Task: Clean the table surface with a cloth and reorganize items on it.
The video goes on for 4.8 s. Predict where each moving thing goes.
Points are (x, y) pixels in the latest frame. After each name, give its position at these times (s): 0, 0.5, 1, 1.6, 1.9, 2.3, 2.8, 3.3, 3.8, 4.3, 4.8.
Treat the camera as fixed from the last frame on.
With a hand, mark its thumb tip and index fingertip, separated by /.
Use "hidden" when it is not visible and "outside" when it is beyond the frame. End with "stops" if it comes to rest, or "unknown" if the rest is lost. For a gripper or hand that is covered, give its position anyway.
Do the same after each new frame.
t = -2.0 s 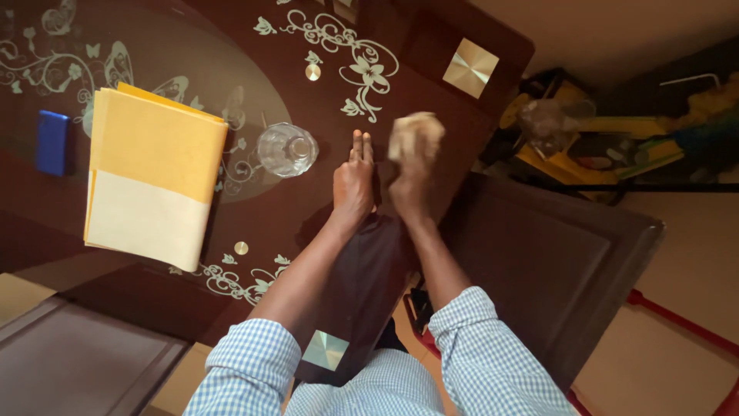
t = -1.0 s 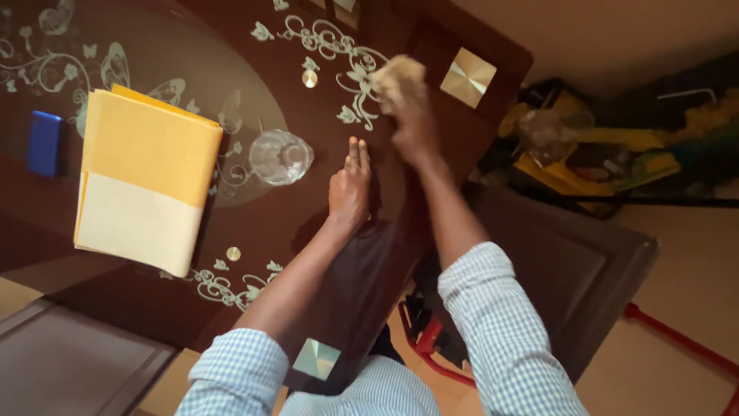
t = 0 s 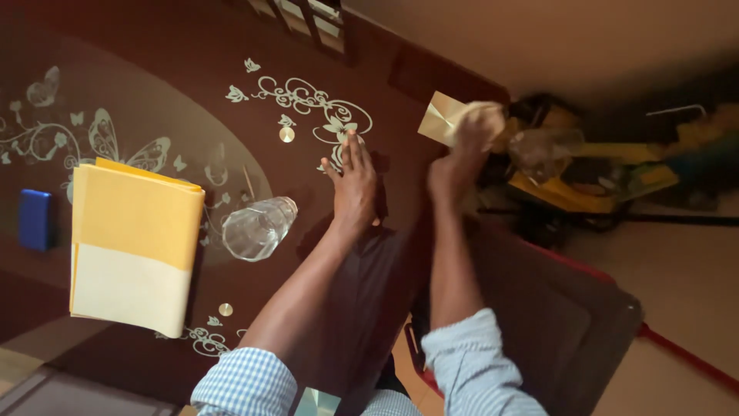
cream cleaning cloth: (480, 121) (482, 74) (313, 78) (439, 134) (470, 153) (355, 206) (315, 139) (329, 283) (330, 325) (277, 284) (280, 366)
left hand: (369, 219)/(357, 141) (372, 213)/(358, 140) (370, 222)/(362, 158) (373, 220)/(361, 141) (371, 219)/(354, 158) (348, 260)/(349, 229) (316, 307)/(325, 275) (301, 320)/(307, 299) (305, 349)/(314, 325) (211, 386)/(213, 365) outside/(161, 398)
right hand: (459, 155)/(468, 109) (477, 99)/(484, 58) (357, 89)/(339, 50) (428, 165)/(443, 128) (443, 183)/(457, 148) (363, 237)/(358, 213) (339, 174)/(302, 143) (339, 312)/(326, 293) (315, 364)/(323, 332) (280, 309)/(268, 279) (294, 381)/(272, 375)

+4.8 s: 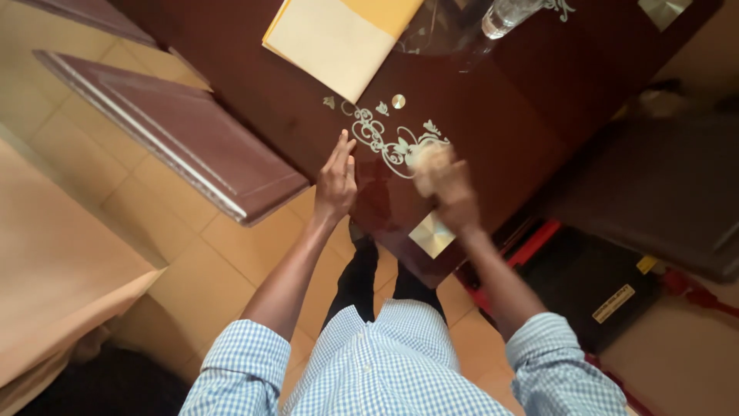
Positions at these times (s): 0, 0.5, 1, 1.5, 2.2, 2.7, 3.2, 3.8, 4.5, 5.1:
cream cleaning cloth: (432, 165) (367, 233) (428, 243) (430, 295) (383, 316) (400, 332) (396, 278) (404, 305) (418, 310) (433, 320)
left hand: (349, 157)/(343, 129) (352, 188)/(353, 171) (391, 228)/(394, 215) (403, 288)/(412, 279) (332, 283)/(350, 284) (427, 394)/(403, 354) (340, 287)/(388, 280) (374, 309)/(375, 279) (385, 311)/(393, 280) (422, 334)/(400, 280)
right hand: (431, 190)/(426, 166) (381, 251)/(360, 238) (448, 256)/(431, 230) (461, 289)/(437, 265) (413, 354)/(388, 310) (401, 309)/(375, 270) (422, 320)/(387, 274) (418, 304)/(399, 278) (437, 318)/(426, 303) (462, 284)/(441, 267)

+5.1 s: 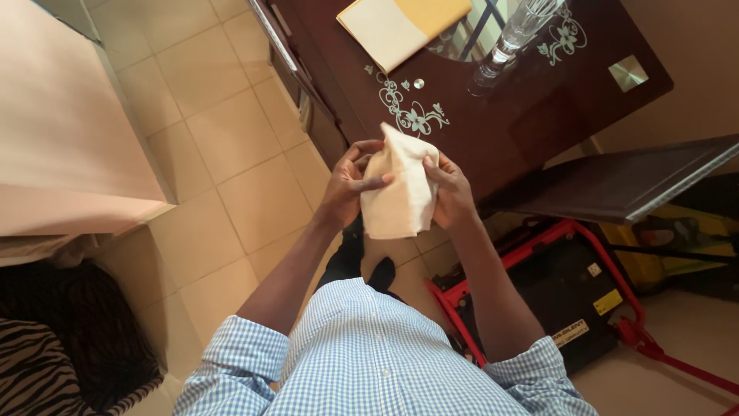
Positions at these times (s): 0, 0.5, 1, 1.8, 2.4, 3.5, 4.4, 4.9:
cream cleaning cloth: (400, 185) (396, 165) (401, 178) (392, 167) (365, 209) (372, 188) (287, 62) (286, 43)
left hand: (389, 178)/(384, 147) (377, 166)/(369, 121) (374, 188)/(372, 164) (372, 169)/(356, 162) (360, 180)/(362, 163) (323, 164)/(339, 161) (237, 36)/(236, 31) (229, 13)/(234, 19)
right hand: (427, 159)/(416, 151) (432, 156)/(429, 148) (445, 148)/(434, 152) (411, 163)/(414, 153) (400, 187)/(394, 176) (419, 188)/(413, 187) (329, 33)/(332, 34) (329, 27)/(333, 33)

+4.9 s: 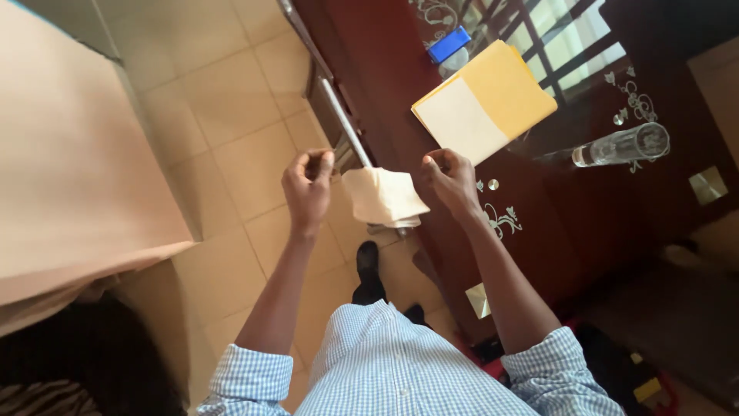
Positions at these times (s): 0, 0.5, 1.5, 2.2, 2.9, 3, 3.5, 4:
yellow checked placemat: (485, 104) (485, 106) (491, 147) (518, 168) (537, 204) (549, 206) (594, 249) (602, 250)
stack of folded yellow placemats: (485, 104) (485, 105) (491, 146) (496, 158) stops
left hand: (328, 154)/(330, 156) (445, 168)/(437, 155) (521, 228)/(503, 212) (452, 169)/(465, 167) (539, 207)/(536, 206) (565, 219)/(552, 224) (612, 246)/(590, 221) (541, 255)/(532, 212)
right hand: (426, 159)/(427, 159) (459, 166)/(468, 176) (514, 191)/(512, 197) (551, 202)/(538, 209) (577, 270)/(572, 270) (573, 291)/(589, 257) (684, 300)/(657, 279) outside/(729, 303)

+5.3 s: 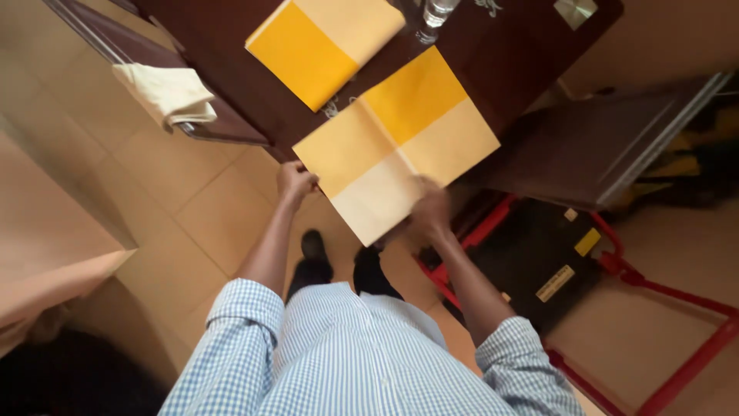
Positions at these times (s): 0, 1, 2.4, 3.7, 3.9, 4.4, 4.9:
yellow checked placemat: (396, 146) (406, 137) stops
yellow checked placemat: (324, 40) (324, 40) (324, 40) (324, 40) (324, 40) (324, 40) (314, 18)
left hand: (316, 175)/(317, 169) (324, 171)/(318, 175) (360, 181)/(359, 128) (353, 172)/(359, 123) (351, 170)/(358, 123) (306, 96)/(292, 100) (298, 96)/(289, 98)
right hand: (421, 196)/(413, 176) (454, 163)/(460, 166) (402, 167)/(412, 138) (398, 160)/(407, 133) (399, 158)/(405, 132) (369, 73)/(378, 66) (391, 39)/(404, 13)

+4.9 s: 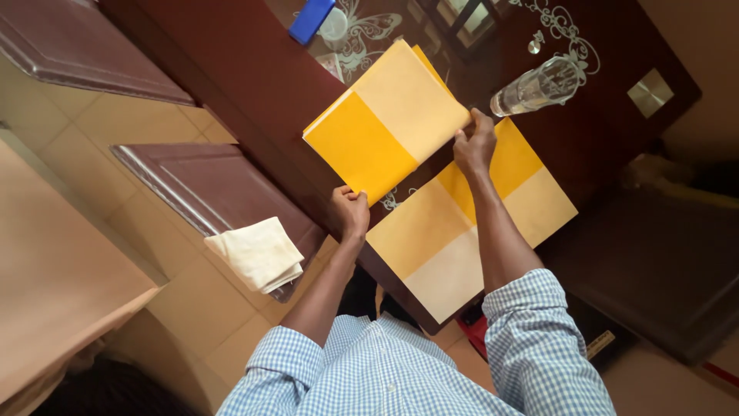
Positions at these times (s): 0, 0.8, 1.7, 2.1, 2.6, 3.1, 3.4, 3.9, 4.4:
yellow checked placemat: (387, 122) (379, 118) (454, 136) (523, 211) (571, 195) (638, 184) (709, 144) (657, 118) (589, 128)
left hand: (362, 193)/(351, 191) (342, 179)/(335, 186) (400, 255)/(340, 204) (463, 303)/(404, 243) (514, 250)/(501, 196) (609, 176)/(612, 139) (681, 180)/(713, 116) (678, 110)/(661, 85) (568, 106)/(563, 88)
right hand: (459, 131)/(475, 106) (443, 97)/(457, 90) (657, 94)/(680, 109) (665, 284)/outside (723, 288)/outside outside outside (697, 155)/(710, 159) (629, 160)/(631, 157)

